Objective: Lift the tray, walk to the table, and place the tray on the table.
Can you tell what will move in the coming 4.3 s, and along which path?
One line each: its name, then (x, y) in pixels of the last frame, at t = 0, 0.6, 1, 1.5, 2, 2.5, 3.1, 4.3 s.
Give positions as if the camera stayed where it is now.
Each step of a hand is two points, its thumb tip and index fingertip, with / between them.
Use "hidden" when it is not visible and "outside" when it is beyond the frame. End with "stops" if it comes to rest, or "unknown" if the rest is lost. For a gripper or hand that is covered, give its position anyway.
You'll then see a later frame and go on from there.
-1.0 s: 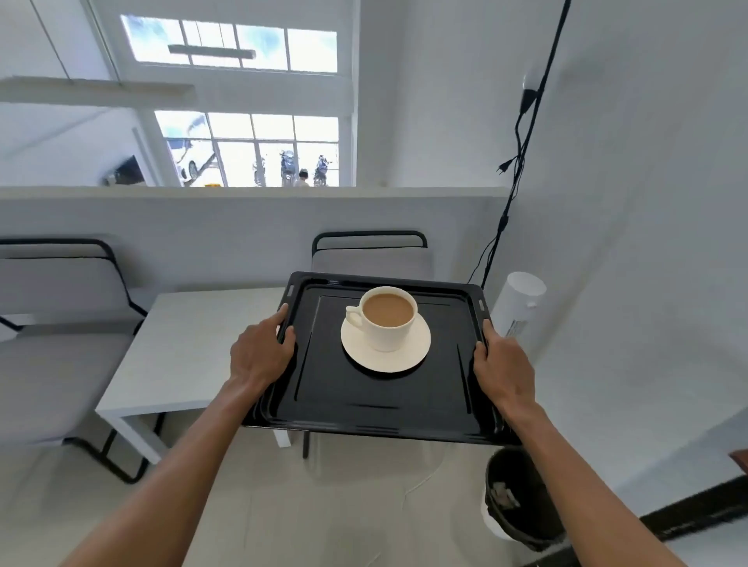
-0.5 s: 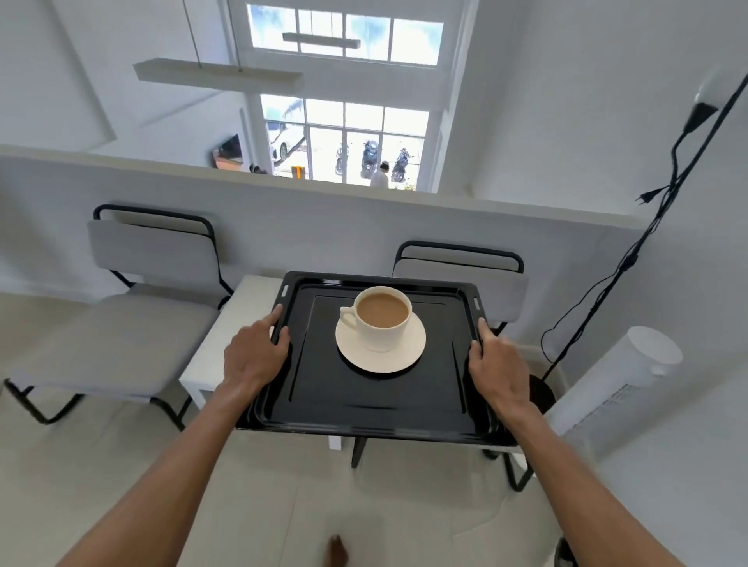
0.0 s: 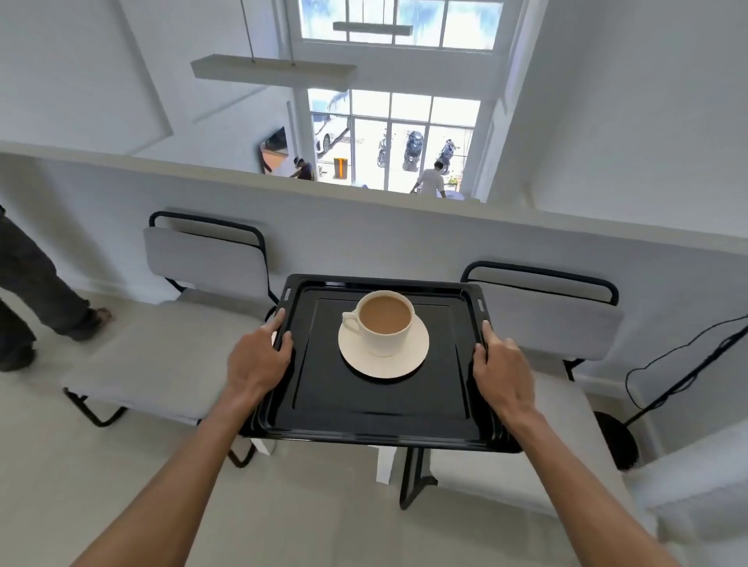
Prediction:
black tray with cup and saucer: (382, 359) (334, 302) (315, 285) (324, 311) (335, 334) (339, 341) stops
left hand: (287, 329)/(281, 306) (263, 278)/(260, 262) (258, 262)/(257, 249) (276, 294)/(276, 283) (293, 318)/(293, 307) (299, 325)/(299, 314) (303, 326)/(302, 316) (300, 328)/(295, 316)
right hand: (482, 342)/(488, 319) (413, 290)/(422, 275) (383, 283)/(393, 269) (378, 311)/(387, 300) (383, 336)/(390, 326) (385, 344)/(392, 335) (386, 344)/(394, 335) (384, 351)/(393, 338)

